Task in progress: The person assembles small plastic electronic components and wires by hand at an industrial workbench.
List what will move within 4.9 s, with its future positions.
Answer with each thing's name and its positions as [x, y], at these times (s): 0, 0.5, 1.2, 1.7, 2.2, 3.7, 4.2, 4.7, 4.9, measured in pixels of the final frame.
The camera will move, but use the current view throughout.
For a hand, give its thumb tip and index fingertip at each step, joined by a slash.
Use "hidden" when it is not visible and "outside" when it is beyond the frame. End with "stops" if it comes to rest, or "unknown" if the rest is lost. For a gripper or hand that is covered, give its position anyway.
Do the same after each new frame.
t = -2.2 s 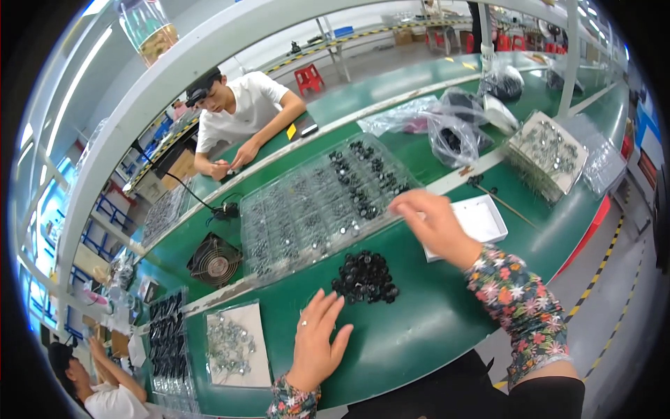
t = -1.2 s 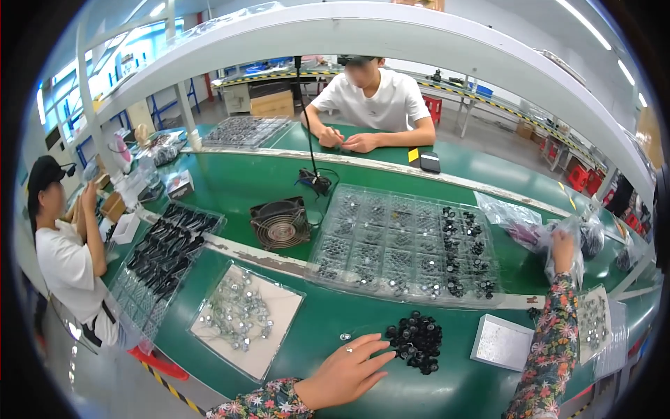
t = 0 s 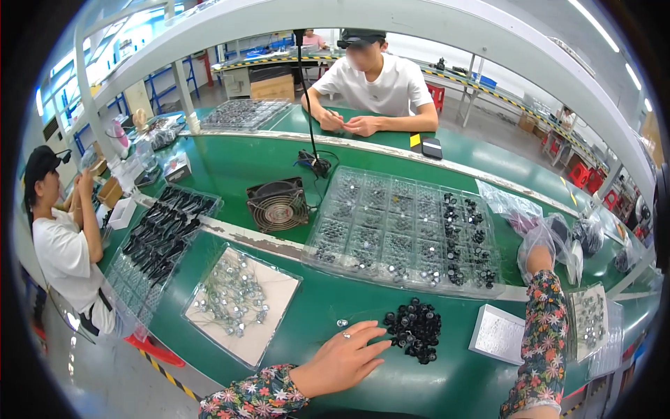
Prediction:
left hand: [385, 364]/[394, 344] [383, 368]/[391, 350] [369, 348]/[377, 332] unknown
right hand: [528, 257]/[535, 258] [524, 261]/[528, 257] [521, 257]/[527, 254] [518, 254]/[531, 250] [519, 255]/[524, 250] [519, 248]/[523, 247] [523, 251]/[524, 247] [540, 255]/[538, 258] [542, 257]/[538, 262]

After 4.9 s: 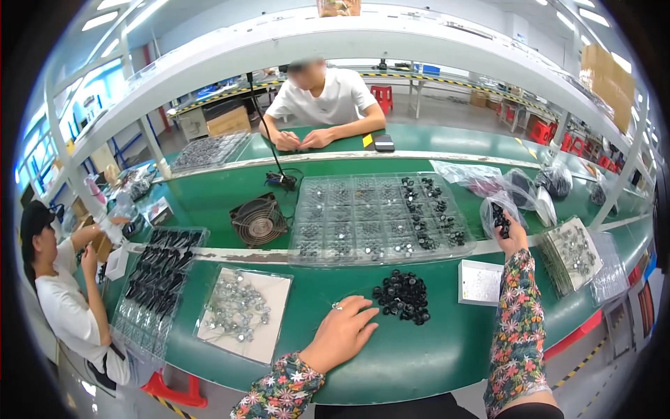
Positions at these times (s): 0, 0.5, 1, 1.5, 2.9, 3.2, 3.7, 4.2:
handful of black plastic caps: [500, 221] [483, 254] [410, 284] [411, 284] hidden hidden hidden hidden
left hand: [379, 328]/[381, 312] [400, 324]/[398, 286] [422, 318]/[402, 268] [421, 316]/[404, 270] [410, 301]/[395, 266] [415, 306]/[402, 270] [396, 300]/[394, 276] [341, 299]/[345, 292]
right hand: [510, 209]/[508, 215] [485, 232]/[481, 234] [408, 284]/[412, 275] [410, 285]/[411, 276] [414, 278]/[419, 268] [417, 271]/[417, 266] [418, 270]/[418, 266] [366, 338]/[365, 327]

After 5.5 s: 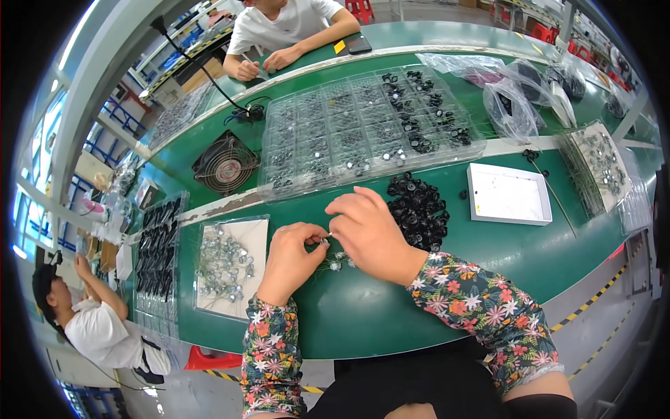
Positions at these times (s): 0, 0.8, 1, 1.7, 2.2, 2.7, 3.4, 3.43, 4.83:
small silver speaker disc with thin wires: [326, 238] [402, 255] [397, 257] [391, 261] [394, 257] [392, 259] hidden hidden hidden
left hand: [328, 246]/[327, 236] [403, 266]/[407, 242] [395, 267]/[400, 245] [388, 258]/[387, 255] [395, 267]/[397, 253] [393, 269]/[398, 251] [422, 292]/[427, 279] [424, 292]/[429, 280] [393, 278]/[399, 270]
right hand: [345, 235]/[343, 229] [410, 251]/[407, 254] [407, 252]/[402, 254] [401, 267]/[404, 261] [403, 260]/[405, 266] [403, 264]/[403, 270] [470, 196]/[469, 195] [471, 196]/[469, 195] [409, 229]/[415, 196]

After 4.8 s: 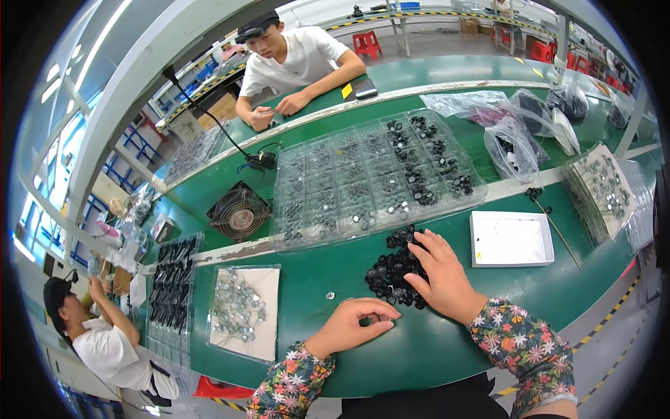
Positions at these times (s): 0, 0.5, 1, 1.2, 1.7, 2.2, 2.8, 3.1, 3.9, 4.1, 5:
left hand: [396, 324]/[402, 316] [396, 321]/[404, 308] [396, 319]/[408, 310] [393, 319]/[406, 310] [390, 318]/[400, 304] [388, 314]/[402, 303] [393, 316]/[395, 298] [395, 319]/[393, 304] [392, 315]/[393, 304] [391, 314]/[393, 305] [394, 314]/[396, 310]
right hand: [412, 278]/[419, 246] [409, 301]/[403, 287] [407, 322]/[403, 310] [408, 323]/[404, 310] [408, 317]/[407, 304] [411, 315]/[415, 301] [407, 316]/[413, 301] [409, 315]/[413, 306] [413, 316]/[410, 304] [414, 317]/[409, 303] [413, 315]/[417, 314]

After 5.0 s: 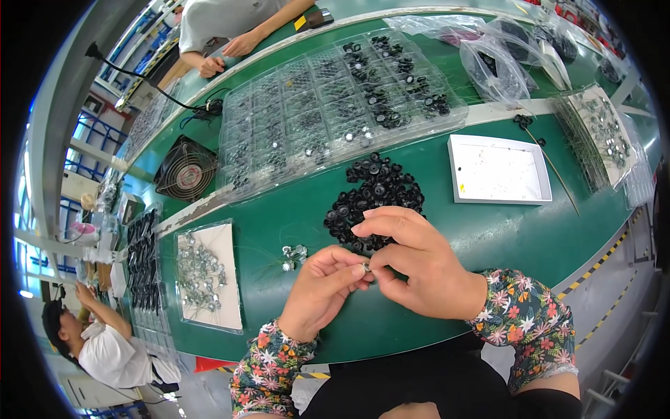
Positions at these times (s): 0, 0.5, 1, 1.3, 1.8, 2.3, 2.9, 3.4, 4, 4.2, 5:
small silver speaker disc with thin wires: [366, 268] [369, 269] [357, 267] [357, 263] [365, 254] [359, 253] [365, 248] [367, 250] [425, 189] [416, 199] [384, 252]
left hand: [360, 267]/[362, 261] [361, 270]/[365, 263] [350, 269]/[358, 257] [349, 265]/[359, 259] [354, 257]/[368, 251] [345, 257]/[361, 250] [348, 259]/[368, 244] [350, 264]/[371, 245] [394, 259]/[397, 246] [395, 256]/[395, 245] [374, 265]/[376, 238]
right hand: [383, 268]/[387, 267] [385, 267]/[386, 264] [449, 183]/[448, 184] [491, 156]/[493, 157] [483, 159]/[480, 156] [442, 182]/[434, 183] [379, 260]/[383, 243] [382, 253]/[383, 241] [432, 197]/[439, 184] [424, 206]/[432, 192] [397, 257]/[398, 243]

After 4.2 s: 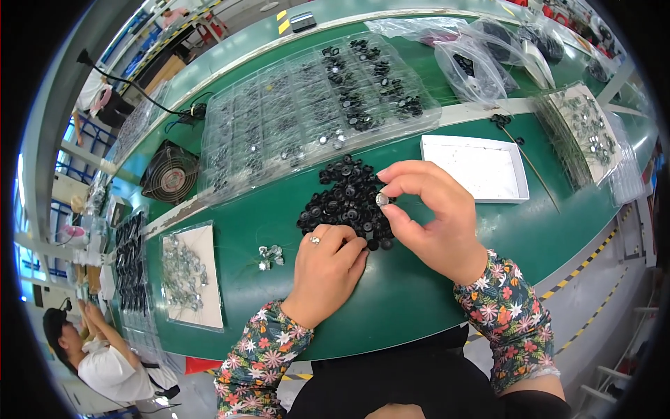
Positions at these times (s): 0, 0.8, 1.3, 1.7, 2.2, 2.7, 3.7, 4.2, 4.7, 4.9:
small silver speaker disc with thin wires: [382, 199] [353, 251] [346, 261] [348, 259] [345, 262] [346, 263] [347, 257] [349, 253] [353, 254] [355, 256]
round black plastic cap: hidden [342, 251] [342, 262] [343, 258] [343, 259] [345, 260] [346, 255] [349, 252] [353, 254] [355, 256]
left hand: [368, 255]/[368, 245] [347, 264]/[347, 237] [349, 276]/[346, 249] [343, 273]/[348, 247] [344, 272]/[348, 250] [346, 274]/[351, 252] [349, 269]/[353, 247] [352, 259]/[355, 242] [356, 259]/[359, 244] [357, 261]/[363, 240]
right hand: [391, 205]/[398, 192] [367, 255]/[366, 242] [361, 265]/[360, 251] [362, 265]/[362, 252] [360, 270]/[358, 253] [357, 269]/[360, 258] [356, 258]/[357, 243] [362, 256]/[366, 249] [362, 257]/[367, 254] [369, 254]/[372, 249]

